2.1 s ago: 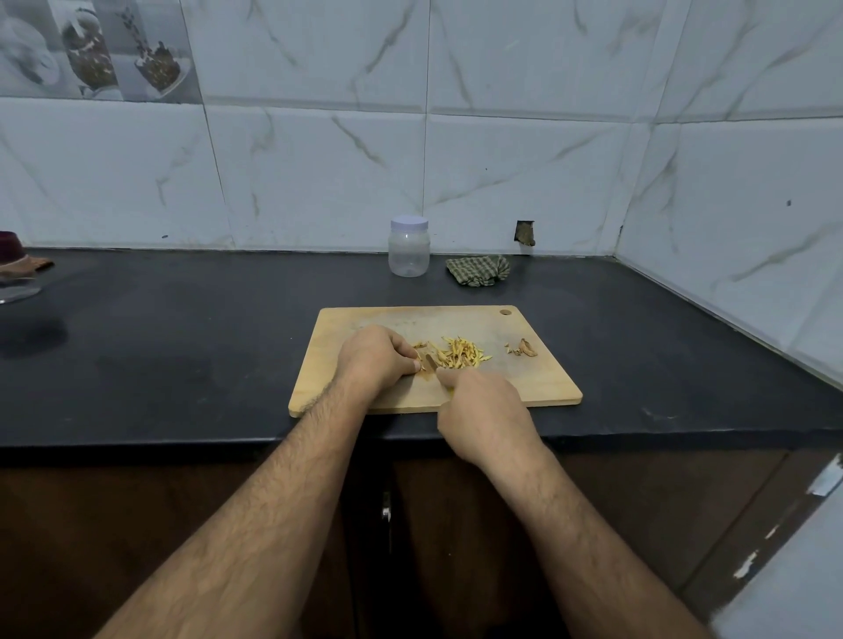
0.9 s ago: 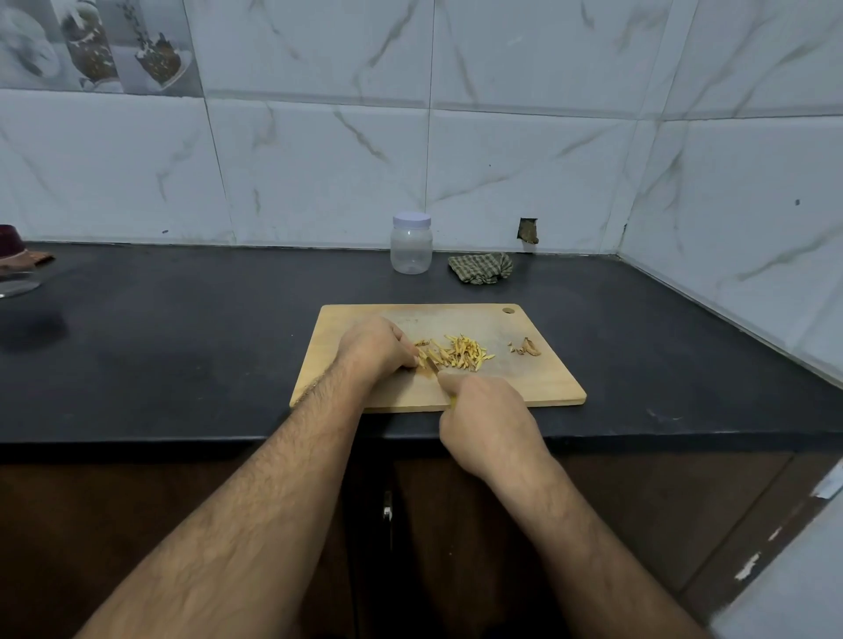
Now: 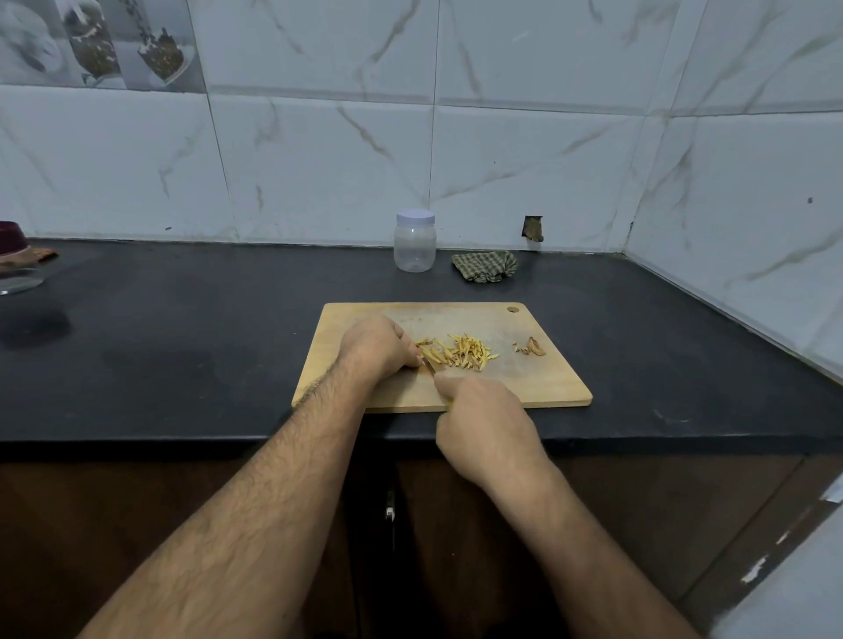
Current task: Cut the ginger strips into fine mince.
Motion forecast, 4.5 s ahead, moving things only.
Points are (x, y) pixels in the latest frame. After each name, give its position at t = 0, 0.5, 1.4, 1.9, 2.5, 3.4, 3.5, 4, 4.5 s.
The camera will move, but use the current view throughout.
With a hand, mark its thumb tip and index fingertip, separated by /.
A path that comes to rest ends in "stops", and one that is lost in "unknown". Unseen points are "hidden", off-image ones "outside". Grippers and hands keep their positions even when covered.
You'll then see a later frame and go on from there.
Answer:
ginger slice: hidden hidden (401, 344) (404, 346) (416, 365) stops
left hand: (421, 358)/(417, 357) (418, 358)/(415, 359) (385, 329)/(388, 328) (393, 342)/(396, 345) (403, 357)/(405, 371) (406, 365)/(414, 363) stops
right hand: (454, 415)/(427, 386) (450, 396)/(435, 351) (458, 387)/(441, 344) (459, 387)/(441, 348) (455, 395)/(440, 351) (438, 404)/(420, 365) (445, 414)/(422, 378) (452, 401)/(433, 351) (434, 399)/(420, 357)

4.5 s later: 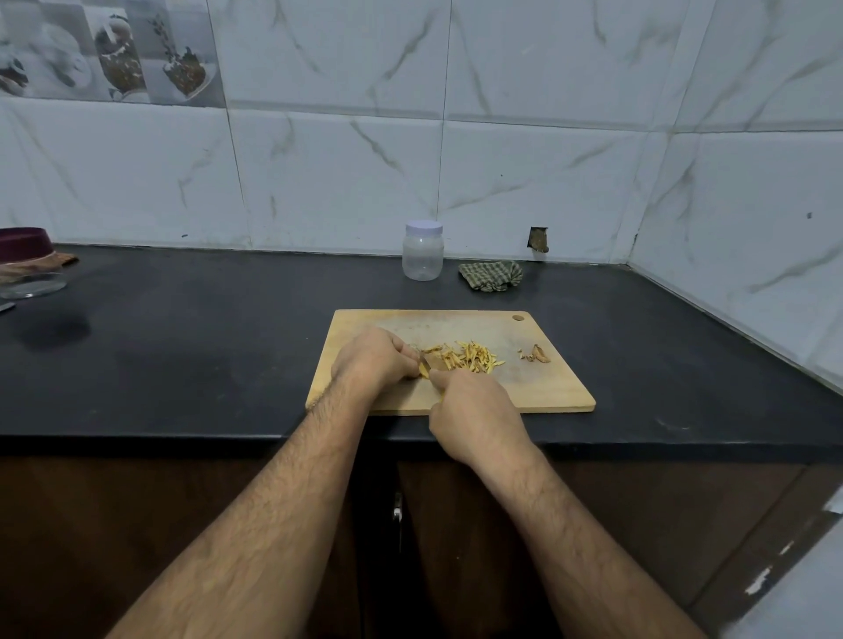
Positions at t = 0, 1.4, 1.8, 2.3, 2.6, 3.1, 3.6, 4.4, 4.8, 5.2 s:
yellow-handled knife: (431, 374) (439, 388) (439, 386) (429, 380) (437, 391) (438, 389) (429, 380) (436, 390) (431, 390) (441, 400)
right hand: (442, 403)/(428, 362) (454, 417)/(435, 371) (447, 402)/(431, 359) (438, 400)/(422, 363) (453, 421)/(432, 381) (445, 404)/(431, 360) (443, 408)/(425, 365) (440, 403)/(428, 363) (438, 404)/(423, 366) (454, 426)/(431, 385)

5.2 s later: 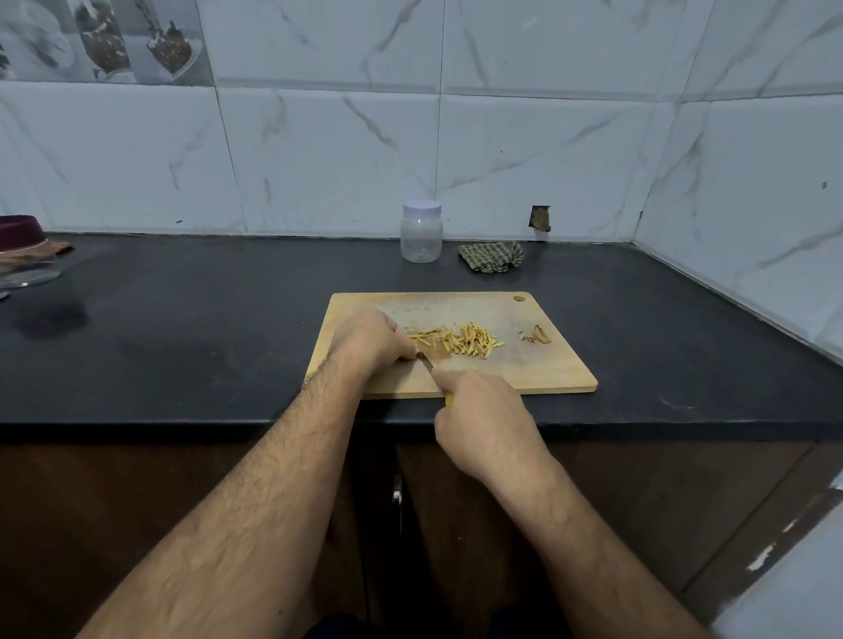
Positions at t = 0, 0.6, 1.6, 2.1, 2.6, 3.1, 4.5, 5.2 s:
yellow-handled knife: (439, 382) (443, 369) (451, 351) (469, 379) (479, 376) (475, 375) (518, 311) (507, 290)
left hand: (413, 349)/(405, 351) (395, 345)/(392, 353) (382, 339)/(391, 347) (385, 339)/(395, 345) (401, 332)/(415, 317) (423, 332)/(435, 330) (408, 317)/(412, 302) (407, 309)/(406, 299)
right hand: (452, 408)/(428, 367) (451, 382)/(429, 347) (466, 370)/(450, 337) (480, 383)/(450, 338) (468, 377)/(454, 348) (472, 386)/(454, 348) (514, 327)/(508, 307) (518, 304)/(514, 304)

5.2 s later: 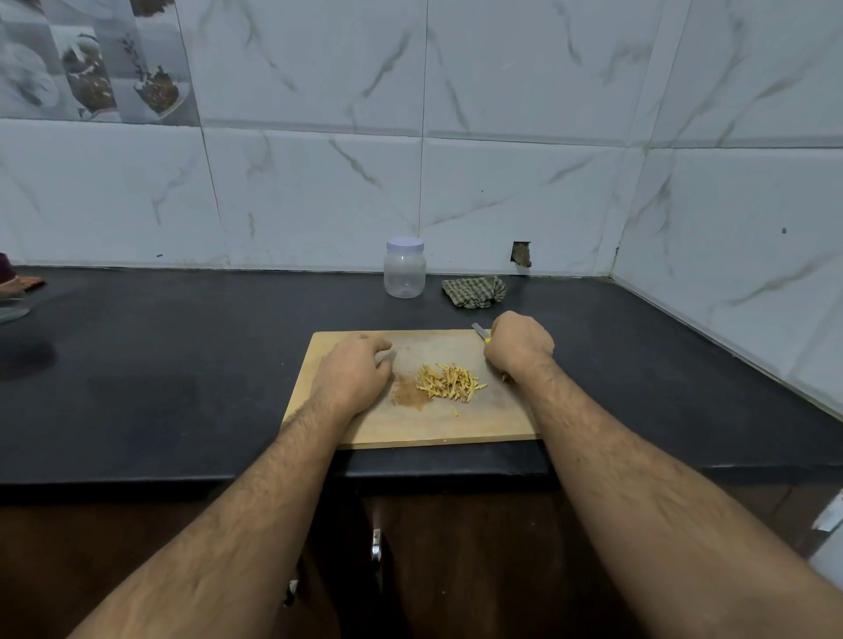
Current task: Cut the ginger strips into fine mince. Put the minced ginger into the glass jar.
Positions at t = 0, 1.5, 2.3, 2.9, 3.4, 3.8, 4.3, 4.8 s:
clear jar: (404, 271) (404, 271) (404, 268) (395, 297) (375, 327) (364, 328) (369, 331) (370, 336)
lavender jar lid: (406, 244) (406, 244) (406, 239) (399, 250) (382, 273) (365, 272) (373, 274) (368, 281)
left hand: (388, 351)/(388, 339) (384, 302)/(383, 290) (389, 270)/(395, 256) (387, 223)/(378, 222) (402, 288)/(374, 286) (377, 305)/(377, 255) (387, 281)/(368, 246) (386, 287)/(345, 301)
right hand: (500, 344)/(496, 343) (440, 293)/(451, 282) (411, 282)/(410, 269) (378, 301)/(412, 267) (352, 327)/(392, 291) (344, 336)/(376, 285) (345, 336)/(379, 288) (344, 342)/(377, 299)

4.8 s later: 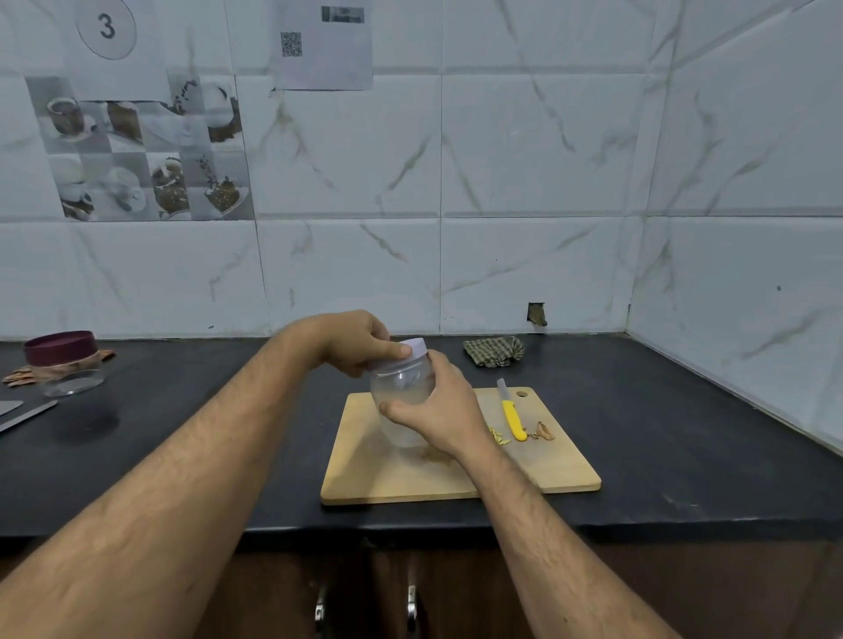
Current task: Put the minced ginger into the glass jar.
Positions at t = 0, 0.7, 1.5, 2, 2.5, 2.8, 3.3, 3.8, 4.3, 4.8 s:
lavender jar lid: (403, 350) (374, 330) (340, 400) (350, 409) (341, 411) stops
bunch of ginger strips: (498, 436) (498, 436) (498, 436) (498, 436) (498, 436) (463, 442) (462, 434) (449, 352) (420, 370) (412, 425)
left hand: (416, 353)/(380, 366) (393, 303)/(384, 334) (320, 398)/(328, 404) (335, 399)/(328, 415) (353, 407)/(353, 384) (435, 407)/(370, 377) (435, 430)/(381, 367) stops
right hand: (382, 402)/(408, 364) (377, 414)/(408, 366) (362, 415)/(411, 369) (362, 420)/(414, 372) (489, 409)/(485, 409) (425, 433)/(477, 447) (462, 429)/(464, 430) (459, 362)/(455, 356) (422, 377)/(425, 370) (433, 353)/(426, 355)

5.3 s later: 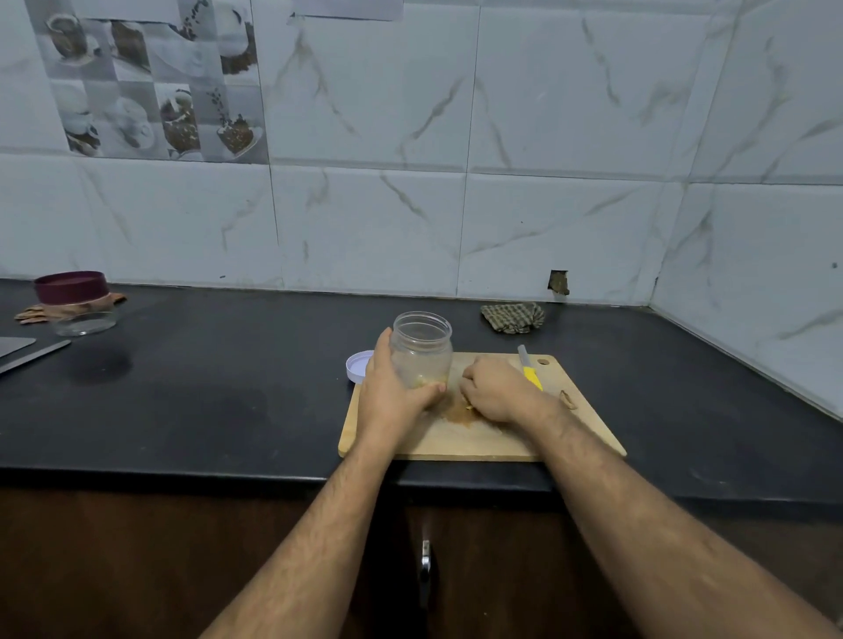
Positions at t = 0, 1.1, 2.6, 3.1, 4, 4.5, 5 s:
small bunch of ginger strips: (470, 407) hidden (490, 340) (452, 335) hidden hidden hidden
right hand: (470, 383)/(476, 403) (480, 403)/(485, 410) (503, 354)/(504, 354) (455, 329)/(449, 328) (491, 414)/(496, 420) (511, 428)/(519, 429) (494, 429)/(504, 425)

